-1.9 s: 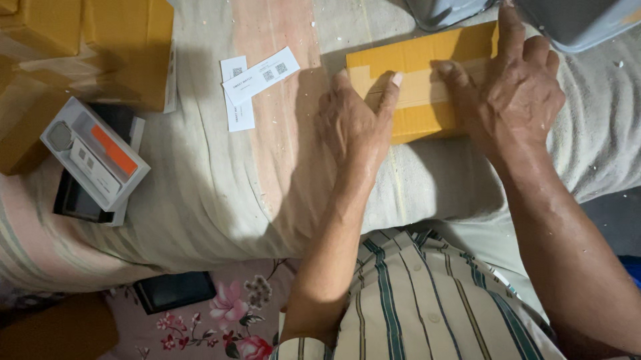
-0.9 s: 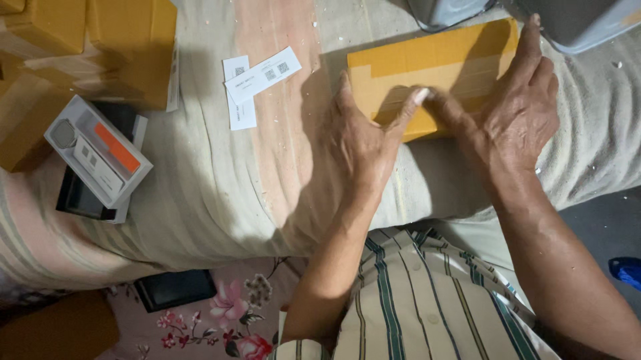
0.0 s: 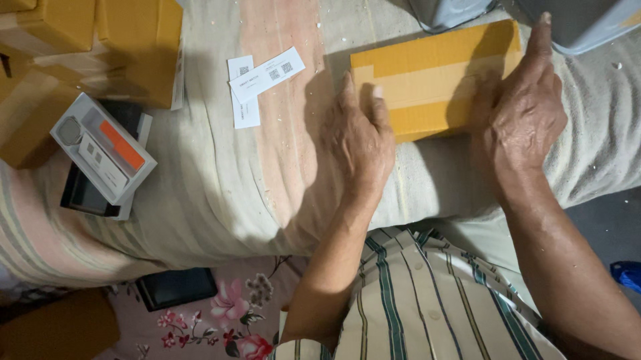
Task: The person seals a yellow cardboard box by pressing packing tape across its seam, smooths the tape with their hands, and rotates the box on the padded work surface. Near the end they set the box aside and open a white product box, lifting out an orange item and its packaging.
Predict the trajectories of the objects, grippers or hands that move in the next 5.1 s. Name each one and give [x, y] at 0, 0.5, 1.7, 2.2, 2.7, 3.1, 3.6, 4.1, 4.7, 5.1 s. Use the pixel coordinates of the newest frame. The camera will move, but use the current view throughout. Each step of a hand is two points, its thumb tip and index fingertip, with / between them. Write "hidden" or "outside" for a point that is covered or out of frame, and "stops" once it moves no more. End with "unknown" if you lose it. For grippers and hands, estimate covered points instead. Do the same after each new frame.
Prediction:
left hand: [380, 95]/[347, 72] [383, 96]/[348, 74] [373, 109]/[352, 82] [408, 79]/[366, 40] [374, 71]/[335, 50] [371, 82]/[341, 48] [396, 69]/[362, 37] [381, 72]/[357, 42] [383, 61]/[369, 51] [395, 57]/[368, 54]
right hand: [487, 85]/[555, 29] [468, 90]/[542, 28] [496, 97]/[536, 48] [421, 81]/[474, 18] [483, 72]/[554, 6] [483, 67]/[538, 1] [454, 60]/outside [477, 59]/outside [459, 52]/[476, 32] [439, 57]/[476, 32]

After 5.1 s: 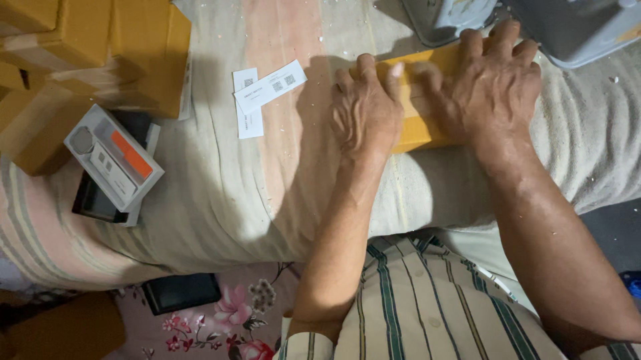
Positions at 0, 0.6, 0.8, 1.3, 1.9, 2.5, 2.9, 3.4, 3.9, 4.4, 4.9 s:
left hand: [396, 69]/[369, 67] [379, 66]/[367, 61] [397, 67]/[364, 69] [394, 54]/[365, 61] [392, 42]/[366, 53] [385, 46]/[372, 64] [383, 47]/[373, 60] [381, 48]/[375, 59] [376, 48]/[368, 59] [383, 50]/[366, 51] [394, 74]/[359, 53]
right hand: [439, 69]/[475, 46] [466, 60]/[478, 46] [427, 63]/[475, 45] [445, 49]/[471, 44] [433, 45]/[462, 46] [439, 38]/[461, 45] [452, 48]/[462, 38] [445, 39]/[456, 39] [459, 39]/[465, 43] [441, 52]/[461, 37] [441, 69]/[476, 26]

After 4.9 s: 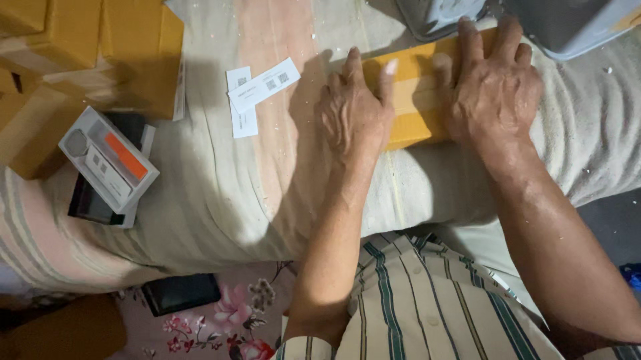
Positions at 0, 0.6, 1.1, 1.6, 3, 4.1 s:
left hand: [387, 71]/[353, 51] [373, 71]/[351, 54] [388, 73]/[350, 57] [380, 66]/[350, 49] [386, 88]/[336, 71] [349, 87]/[310, 63]
right hand: [435, 64]/[468, 20] [452, 63]/[468, 27] [426, 78]/[474, 26] [439, 71]/[478, 18] [430, 92]/[481, 33] [500, 67]/[543, 25]

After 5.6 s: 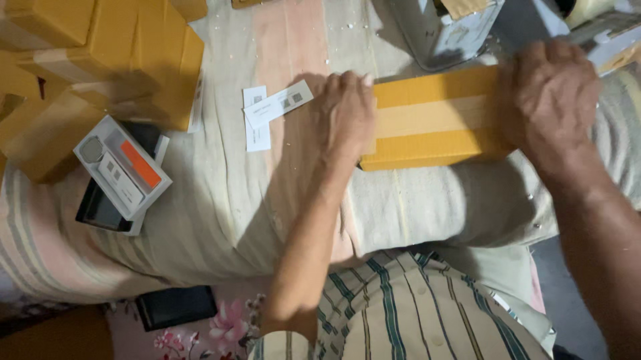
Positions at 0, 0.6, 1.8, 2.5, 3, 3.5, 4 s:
yellow taped cardboard box: [439, 117] [440, 119] [428, 111] [421, 109] [425, 109] stops
left hand: [368, 82]/[361, 86] [407, 108]/[378, 71] [381, 78]/[370, 60] [385, 68]/[384, 69] [399, 76]/[399, 71] [395, 71]/[393, 69] [381, 77]/[367, 66]
right hand: [512, 77]/[520, 82] [439, 116]/[474, 63] [461, 98]/[488, 57] [397, 76]/[407, 81] [420, 76]/[428, 74] [406, 78]/[420, 78] [445, 74]/[471, 60]

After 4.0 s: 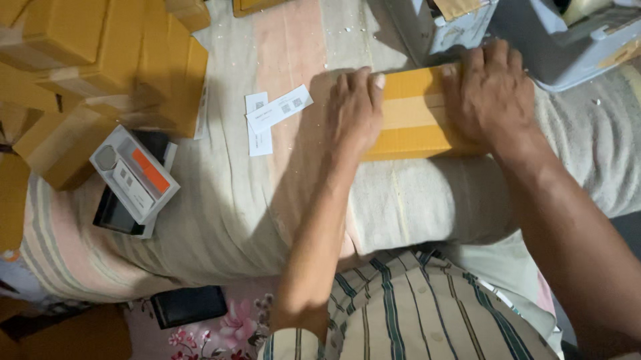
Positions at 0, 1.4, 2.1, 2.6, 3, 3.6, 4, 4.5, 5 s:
yellow taped cardboard box: [429, 111] [425, 103] [434, 103] [427, 99] [428, 99] [431, 134] [429, 123] [419, 120] [425, 124]
left hand: [380, 78]/[367, 68] [399, 150]/[375, 89] [396, 108]/[385, 74] [401, 91]/[389, 54] [381, 97]/[345, 78] [318, 138]/[356, 107] [360, 141]/[349, 93] [324, 141]/[330, 91] [363, 119]/[351, 89]
right hand: [445, 73]/[471, 57] [438, 145]/[448, 68] [431, 100]/[452, 54] [409, 91]/[430, 44] [453, 86]/[509, 43] [521, 106]/[471, 95] [502, 120]/[480, 79] [354, 135]/[362, 90] [435, 96]/[450, 77]

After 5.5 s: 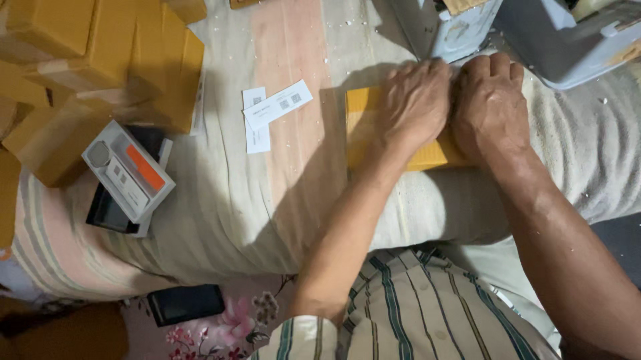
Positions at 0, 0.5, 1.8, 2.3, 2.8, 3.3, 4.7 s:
yellow taped cardboard box: [425, 122] [433, 120] [420, 121] [413, 122] stops
left hand: [444, 75]/[438, 79] [393, 89]/[388, 91] [385, 82]/[378, 98] [380, 85]/[374, 93] [386, 89]/[383, 91] [384, 83]/[380, 91] [383, 77]/[378, 88]
right hand: [461, 85]/[469, 76] [474, 84]/[481, 73] [413, 84]/[431, 94] [395, 91]/[414, 88] [398, 88]/[415, 90] [400, 82]/[416, 86] [398, 88]/[419, 93]

